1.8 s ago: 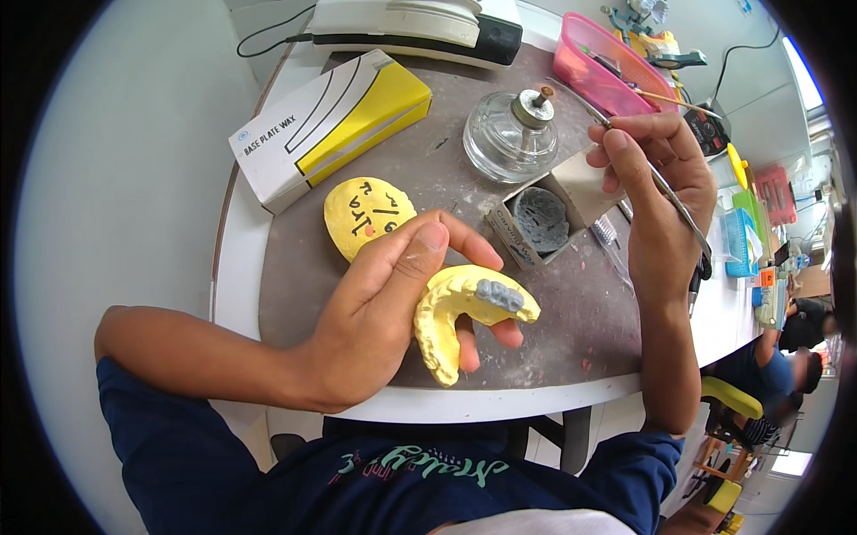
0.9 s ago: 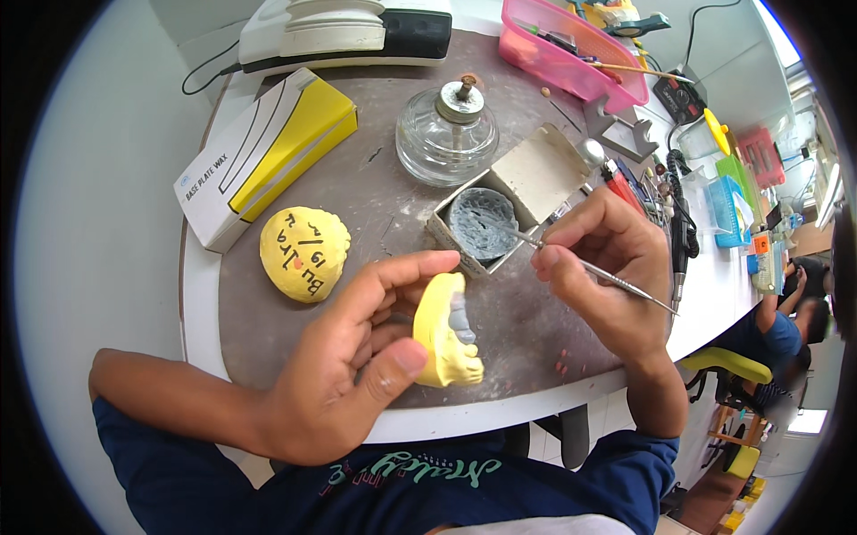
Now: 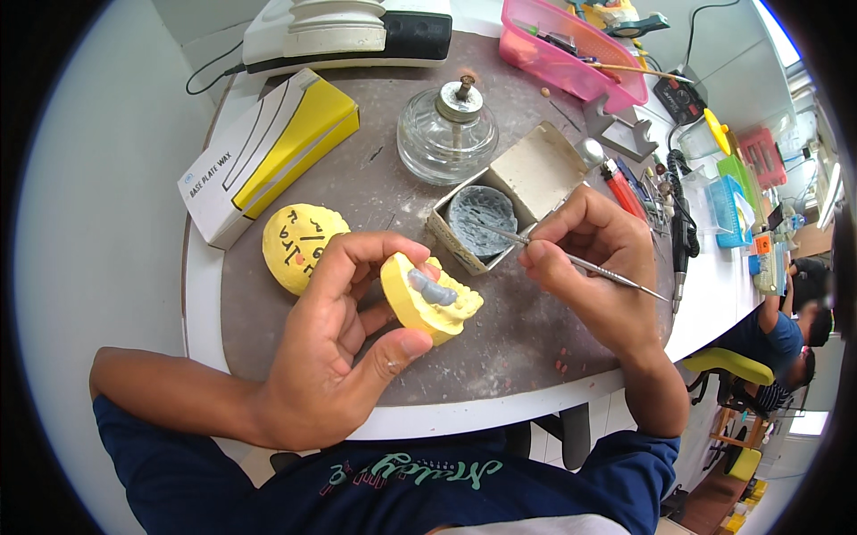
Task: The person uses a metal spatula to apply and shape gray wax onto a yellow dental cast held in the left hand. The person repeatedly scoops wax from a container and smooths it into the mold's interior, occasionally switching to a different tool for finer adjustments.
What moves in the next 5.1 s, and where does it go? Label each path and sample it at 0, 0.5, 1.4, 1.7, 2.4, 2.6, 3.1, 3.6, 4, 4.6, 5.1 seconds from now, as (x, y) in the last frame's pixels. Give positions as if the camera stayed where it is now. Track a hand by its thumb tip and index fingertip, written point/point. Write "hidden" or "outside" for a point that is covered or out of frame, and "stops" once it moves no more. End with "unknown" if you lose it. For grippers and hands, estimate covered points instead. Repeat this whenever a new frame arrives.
yellow dental cast with gray wax teeth: (430, 298) (423, 277) (421, 280) (422, 281) (425, 282) (427, 283) (427, 284) (426, 284) (428, 284) (427, 281) (417, 280)
metal wax spatula: (576, 261) (622, 145) (547, 332) (545, 336) (545, 332) (546, 339) (542, 340) (542, 344) (542, 346) (552, 337) (600, 146)
left hand: (433, 340)/(411, 247) (433, 316)/(417, 238) (440, 324)/(411, 233) (441, 327)/(413, 237) (443, 331)/(416, 236) (445, 338)/(418, 242) (449, 338)/(418, 246) (448, 338)/(418, 245) (449, 338)/(421, 248) (441, 329)/(415, 240) (380, 273)/(426, 213)
right hand: (536, 252)/(546, 247) (590, 119)/(589, 123) (518, 325)/(536, 313) (520, 328)/(534, 321) (519, 332)/(535, 320) (518, 334)/(534, 323) (519, 336)/(532, 329) (517, 341)/(532, 330) (520, 340)/(530, 330) (529, 345)/(554, 322) (572, 127)/(577, 124)

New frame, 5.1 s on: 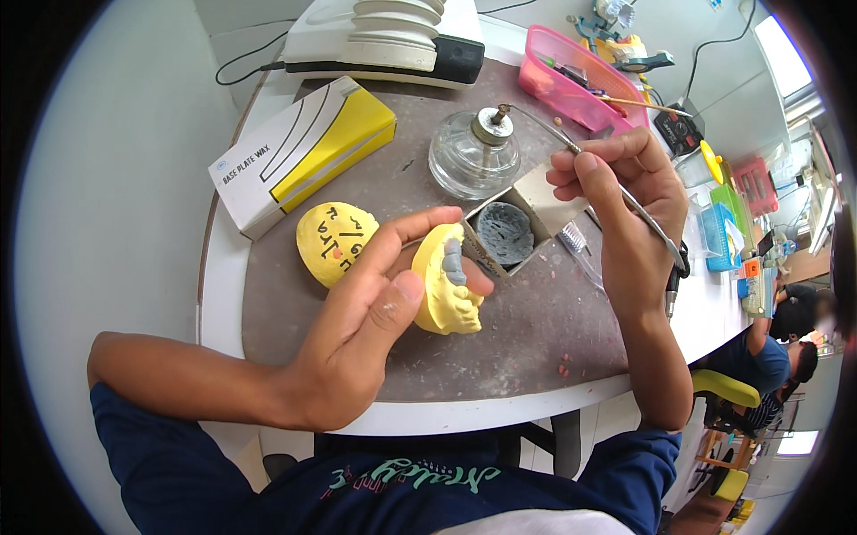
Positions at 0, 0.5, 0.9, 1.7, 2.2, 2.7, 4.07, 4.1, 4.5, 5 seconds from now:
yellow dental cast with gray wax teeth: (446, 280) (445, 279) (457, 289) (468, 314) (466, 312) (446, 273) stops
metal wax spatula: (605, 174) (603, 169) (606, 245) (577, 270) (577, 266) (607, 169) (552, 320) (552, 320) (545, 331) (549, 323)
left hand: (420, 269)/(453, 223) (408, 249)/(460, 224) (460, 316)/(448, 228) (473, 372)/(467, 313) (470, 366)/(465, 312) (449, 298)/(440, 236) (445, 278)/(436, 229) (445, 278)/(436, 229) (446, 281)/(436, 231) (455, 286)/(438, 234)
right hand: (584, 156)/(587, 154) (585, 151)/(585, 152) (578, 235)/(586, 226) (545, 259)/(558, 261) (548, 254)/(559, 255) (581, 147)/(583, 145) (523, 311)/(540, 300) (523, 311)/(540, 299) (518, 321)/(536, 309) (519, 321)/(539, 304)

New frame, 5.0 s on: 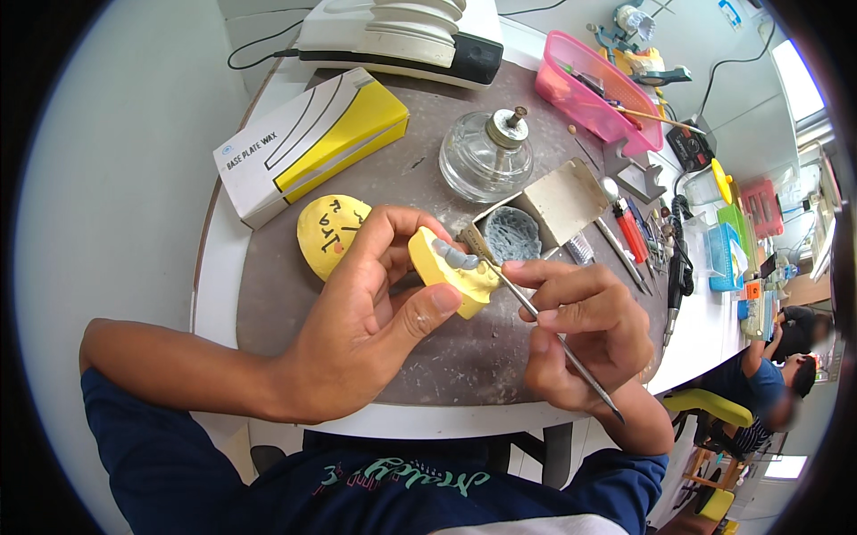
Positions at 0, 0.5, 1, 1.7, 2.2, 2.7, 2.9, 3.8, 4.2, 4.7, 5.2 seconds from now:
yellow dental cast with gray wax teeth: (451, 272) (452, 273) (453, 273) (457, 278) (450, 272) (452, 274) (453, 275) (453, 275) (451, 273) (437, 270) (427, 297)
metal wax spatula: (553, 334) (548, 341) (544, 343) (636, 204) (617, 184) (555, 338) (555, 338) (549, 344) (547, 343) (699, 227) (613, 246)
left hand: (461, 291)/(446, 235) (461, 295)/(445, 236) (464, 296)/(446, 237) (470, 316)/(449, 256) (464, 307)/(445, 250) (470, 313)/(448, 245) (472, 314)/(449, 246) (474, 318)/(450, 248) (468, 310)/(447, 249) (404, 229)/(455, 207) (400, 200)/(478, 252)
right hand: (523, 330)/(545, 314) (520, 330)/(542, 322) (517, 335)/(536, 325) (611, 187)/(619, 178) (588, 159)/(594, 155) (532, 342)/(555, 326) (531, 340)/(554, 329) (535, 348)/(549, 333) (526, 346)/(546, 338) (660, 227)/(665, 203) (620, 266)/(621, 244)

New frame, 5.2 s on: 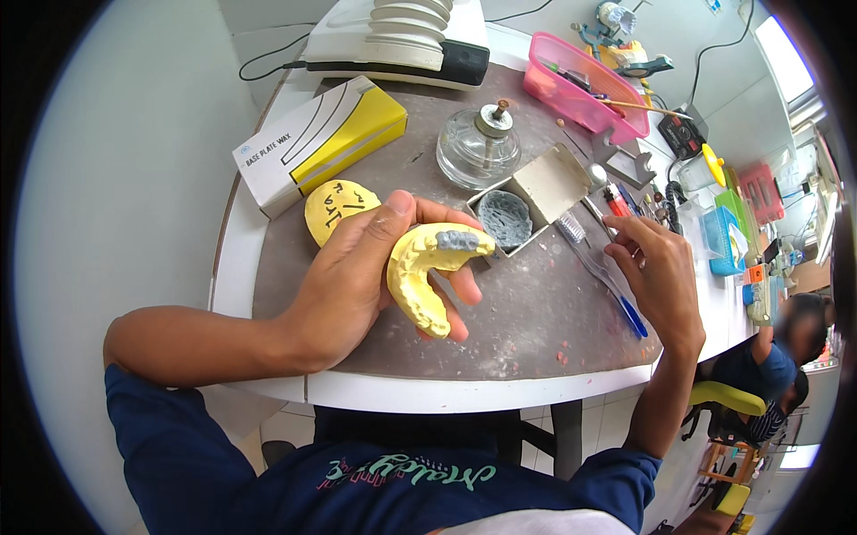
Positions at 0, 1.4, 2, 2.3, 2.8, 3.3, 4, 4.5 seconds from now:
yellow dental cast with gray wax teeth: (428, 267) (446, 261) (394, 283) (268, 295) (259, 301) (305, 314) (384, 309) (389, 312)
yellow dental cast with black handwriting: (339, 210) (339, 210) (339, 210) (339, 210) (392, 286) (463, 278) (450, 288) (450, 296)
metal wax spatula: (605, 227) (598, 252) stops
left hand: (401, 181)/(473, 229) (430, 217)/(475, 211) (415, 317)/(382, 246) (286, 324)/(237, 249) (266, 339)/(232, 250) (256, 337)/(281, 242) (398, 360)/(355, 253) (403, 365)/(358, 255)
right hand: (614, 247)/(613, 225) (620, 210)/(618, 201) (622, 226)/(616, 217) (432, 239)/(425, 203) (398, 322)/(385, 268) (455, 335)/(468, 239) (434, 360)/(451, 230) (437, 368)/(449, 234)

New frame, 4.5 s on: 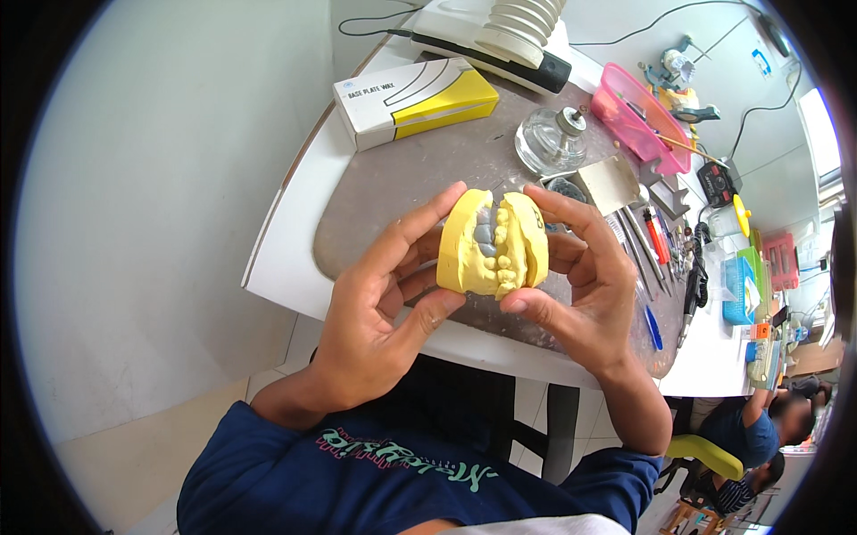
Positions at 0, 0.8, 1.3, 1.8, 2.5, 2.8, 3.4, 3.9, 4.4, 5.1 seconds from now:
yellow dental cast with gray wax teeth: (467, 243) (477, 254) (471, 254) (409, 233) (485, 251) (490, 281) (498, 265) (505, 270) (506, 274) (510, 277)
yellow dental cast with black handwriting: (521, 243) (526, 251) (515, 243) (554, 265) (532, 298) stops
left hand: (465, 299)/(454, 187) (460, 295)/(458, 195) (474, 310)/(446, 198) (436, 279)/(375, 164) (468, 257)/(479, 194) (453, 248)/(502, 227) (463, 277)/(494, 210) (475, 287)/(497, 215) (475, 291)/(498, 219) (481, 299)/(505, 213)
right hand: (498, 306)/(531, 192) (502, 311)/(539, 202) (498, 303)/(530, 195) (549, 315)/(577, 226) (655, 263)/(655, 248) (639, 267)/(646, 242) (517, 288)/(526, 215) (524, 287)/(534, 219) (526, 291)/(532, 226) (530, 291)/(534, 226)

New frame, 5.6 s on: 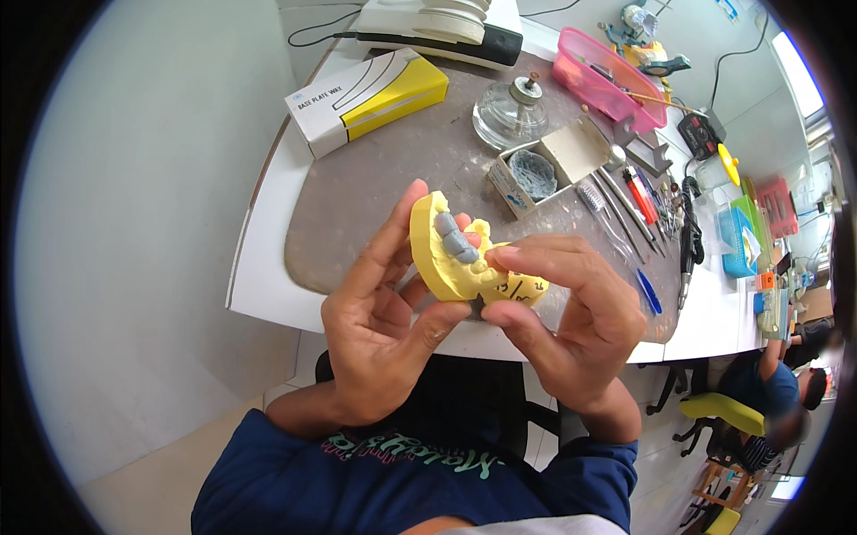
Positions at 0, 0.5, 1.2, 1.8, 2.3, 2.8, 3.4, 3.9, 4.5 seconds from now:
yellow dental cast with gray wax teeth: (453, 251) (462, 270) (477, 274) (475, 278) (438, 267) (425, 220) (452, 177) (459, 157) (458, 172)
metal wax spatula: (617, 218) (617, 218) (617, 218) (617, 218) (617, 218) (617, 218) (630, 178) outside outside
left hand: (471, 309)/(406, 186) (478, 327)/(418, 208) (493, 333)/(436, 207) (490, 342)/(441, 224) (463, 322)/(407, 209) (426, 248)/(410, 166) (446, 191)/(439, 130) (462, 184)/(453, 125) (460, 215)/(454, 141)
right hand: (484, 303)/(506, 249) (487, 302)/(497, 261) (498, 304)/(513, 261) (503, 305)/(514, 269) (624, 253)/(637, 227) (642, 227)/(641, 212) (634, 236)/(632, 217) (635, 118)/(635, 110) (600, 98)/(599, 97)

